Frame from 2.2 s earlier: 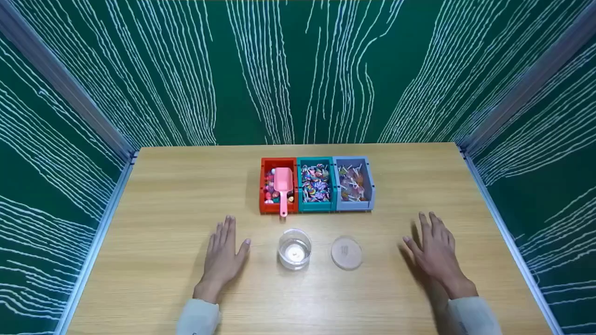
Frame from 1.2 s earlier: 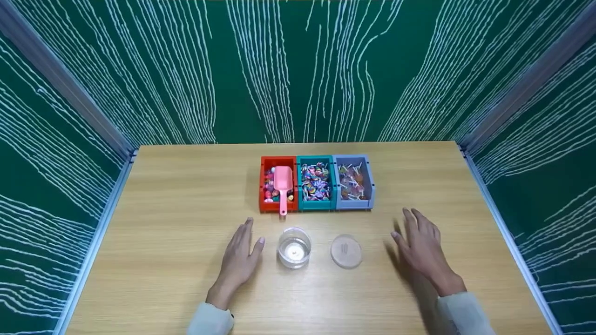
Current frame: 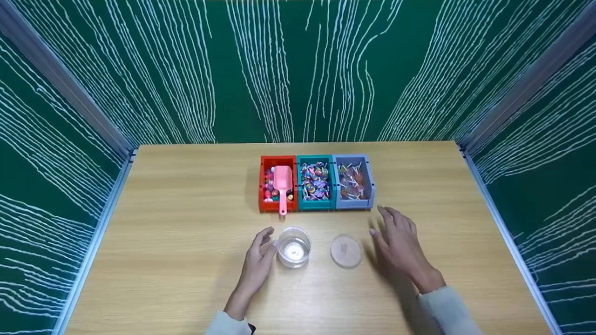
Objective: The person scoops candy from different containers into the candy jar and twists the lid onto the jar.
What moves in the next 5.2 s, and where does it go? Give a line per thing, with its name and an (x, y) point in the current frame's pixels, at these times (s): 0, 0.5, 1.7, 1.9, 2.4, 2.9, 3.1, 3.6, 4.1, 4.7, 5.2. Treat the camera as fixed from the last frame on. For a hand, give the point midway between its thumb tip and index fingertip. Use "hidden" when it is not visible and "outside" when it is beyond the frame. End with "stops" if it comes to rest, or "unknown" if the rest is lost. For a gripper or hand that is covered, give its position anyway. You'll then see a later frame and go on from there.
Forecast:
left hand: (286, 232) (290, 234) (291, 240) (291, 239) (292, 238) (292, 239) (292, 239) (283, 227) (271, 208) (273, 195) (274, 192)
right hand: (387, 216) (371, 219) (347, 216) (344, 215) (334, 211) (324, 207) (320, 206) (309, 205) (301, 205) (296, 206) (296, 206)

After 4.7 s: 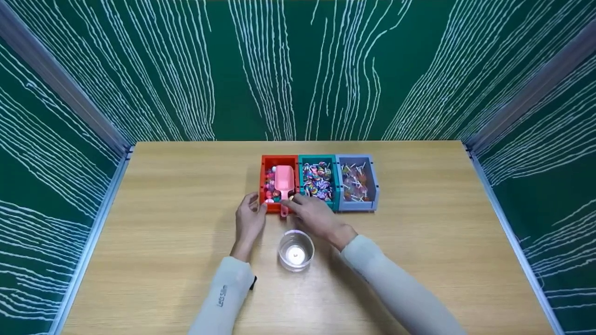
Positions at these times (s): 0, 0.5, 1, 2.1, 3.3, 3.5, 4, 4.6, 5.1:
pink plastic scoop: (284, 183) (284, 183) (284, 184) (284, 183) (286, 186) (286, 186) (286, 191) (287, 195) (292, 182)
right hand: (298, 208) (298, 207) (297, 211) (293, 209) (310, 196) (311, 198) (313, 200) (319, 192) (320, 174)

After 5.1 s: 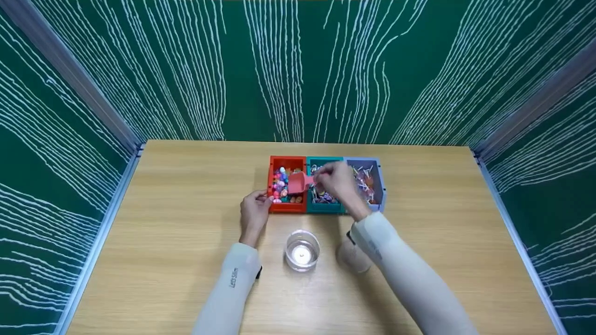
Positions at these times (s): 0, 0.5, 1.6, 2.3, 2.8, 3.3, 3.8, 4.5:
pink plastic scoop: (300, 182) (301, 174) (297, 206) (289, 205) (287, 200) (286, 197) (285, 194) (287, 191)
right hand: (327, 175) (325, 163) (317, 204) (306, 200) (302, 195) stops

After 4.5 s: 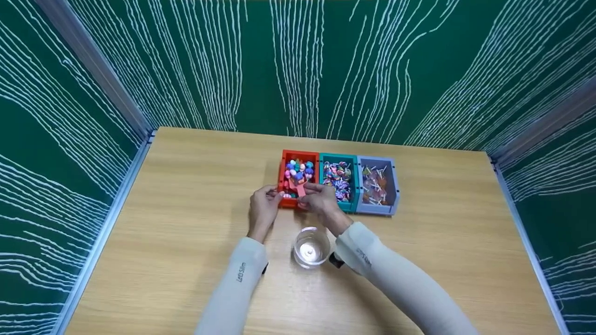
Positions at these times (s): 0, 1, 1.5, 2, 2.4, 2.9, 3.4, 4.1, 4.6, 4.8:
pink plastic scoop: (298, 187) (302, 185) (303, 185) (297, 184) (298, 182) (303, 181) (306, 182) (307, 184) (316, 195) (320, 205)
scoopful of colorful star candies: hidden hidden (302, 180) (297, 178) (296, 177) (300, 176) (302, 177) (304, 180) (311, 191) (315, 201)
right hand: (314, 190) (319, 196) (320, 196) (312, 189) (316, 191) (322, 193) (326, 195) (330, 197) (344, 209) (351, 219)

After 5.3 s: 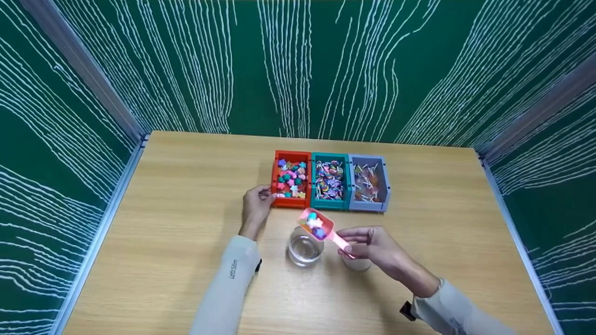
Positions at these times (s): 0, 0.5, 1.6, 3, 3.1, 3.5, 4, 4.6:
pink plastic scoop: (320, 228) (321, 239) (320, 249) (313, 196) (310, 195) (309, 191) (334, 195) (335, 197)
scoopful of colorful star candies: (316, 225) (315, 237) (306, 244) stops
right hand: (353, 239) (354, 249) (352, 254) (338, 206) (334, 205) (333, 205) (357, 206) (356, 198)

